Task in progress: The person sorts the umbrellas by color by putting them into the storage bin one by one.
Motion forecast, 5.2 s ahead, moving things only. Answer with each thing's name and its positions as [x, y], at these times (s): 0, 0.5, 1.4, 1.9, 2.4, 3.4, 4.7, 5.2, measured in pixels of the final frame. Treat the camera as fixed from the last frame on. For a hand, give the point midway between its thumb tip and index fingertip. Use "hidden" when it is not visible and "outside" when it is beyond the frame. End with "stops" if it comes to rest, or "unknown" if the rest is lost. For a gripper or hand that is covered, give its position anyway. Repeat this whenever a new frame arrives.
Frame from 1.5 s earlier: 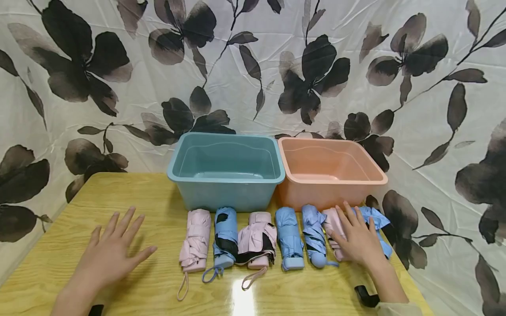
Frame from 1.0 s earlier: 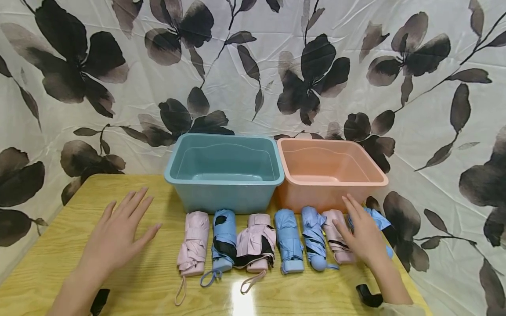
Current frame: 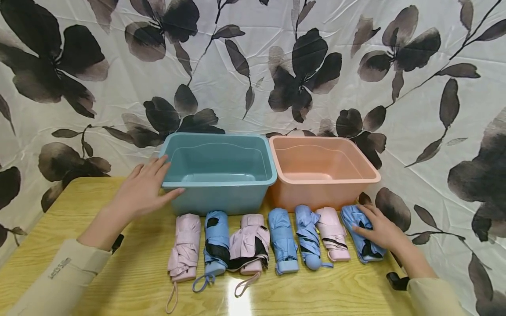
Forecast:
blue folded umbrella with black lining: [361, 233] [358, 229] [359, 229] [361, 204] [338, 159] [294, 152] [286, 167] [286, 171]
right hand: [345, 216] [342, 216] [350, 212] [354, 189] [334, 143] [286, 137] [273, 162] [271, 165]

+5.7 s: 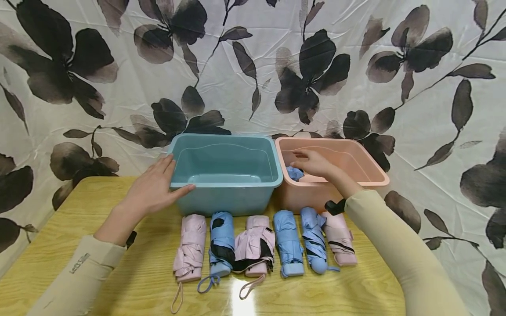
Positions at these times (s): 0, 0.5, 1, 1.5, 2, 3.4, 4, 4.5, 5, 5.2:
pink folded umbrella: [340, 239] [340, 239] [340, 239] [340, 239] [339, 237] [346, 236] [339, 216] [305, 181] [265, 153] [245, 147]
right hand: [285, 158] [303, 161] [327, 192] [337, 214] [326, 218] [335, 218] [332, 198] [298, 165] [259, 137] [242, 133]

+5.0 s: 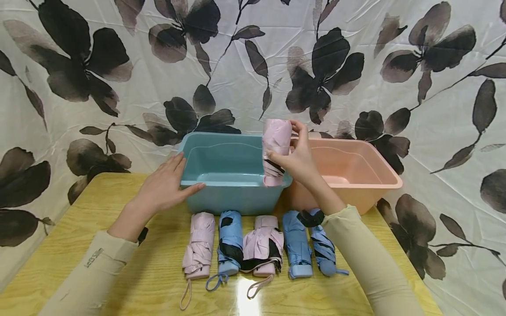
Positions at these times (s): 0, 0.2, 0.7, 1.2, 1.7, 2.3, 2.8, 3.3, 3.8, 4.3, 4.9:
pink folded umbrella: [276, 153] [256, 146] [218, 152] [202, 162] [199, 164] [197, 172] [196, 175] [203, 173] stops
right hand: [270, 136] [252, 132] [215, 140] [200, 154] [195, 160] [186, 173] [185, 173] [191, 168] [213, 160] [265, 170] [318, 194]

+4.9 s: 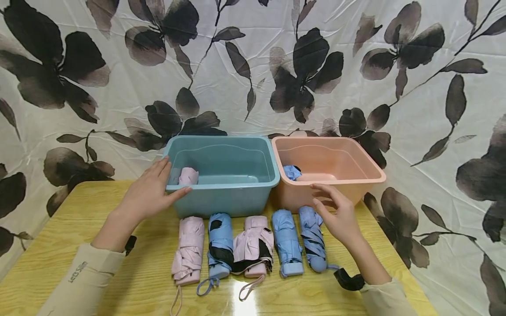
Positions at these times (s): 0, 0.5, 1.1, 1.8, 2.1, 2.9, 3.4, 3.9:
blue folded umbrella with round handle: [312, 238] [312, 238] [309, 239] [312, 241] [316, 238] [316, 224] [330, 200] [336, 161]
right hand: [304, 192] [303, 214] [295, 218] [297, 219] [301, 215] [308, 203] [321, 188] [328, 150]

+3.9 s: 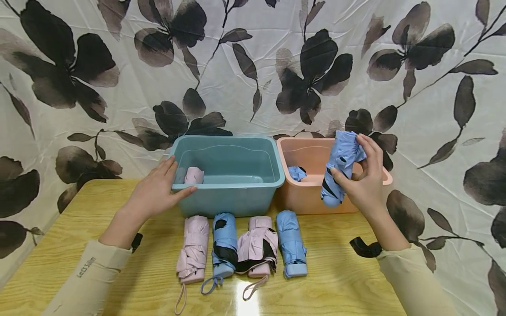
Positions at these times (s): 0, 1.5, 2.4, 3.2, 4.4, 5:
blue folded umbrella with round handle: [341, 168] [311, 167] [304, 174] [306, 178] stops
right hand: [334, 154] [301, 157] [297, 170] [295, 164] [301, 192] [281, 224]

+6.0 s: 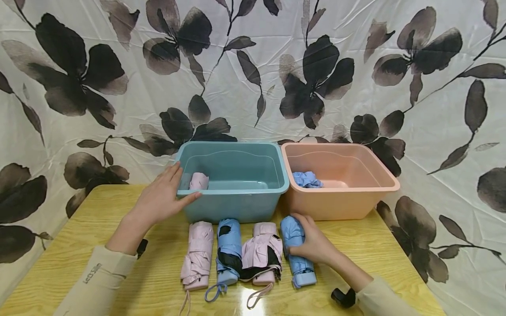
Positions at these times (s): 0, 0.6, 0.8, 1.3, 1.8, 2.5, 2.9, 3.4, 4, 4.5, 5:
sky-blue folded umbrella with flat handle: [297, 251] [299, 243] [303, 234] [321, 203] [348, 169] [348, 154] [338, 164] [329, 174] [325, 176] [323, 177] [324, 181]
right hand: [282, 229] [289, 220] [294, 212] [318, 188] [348, 156] [349, 138] [330, 149] [319, 165] [313, 172] stops

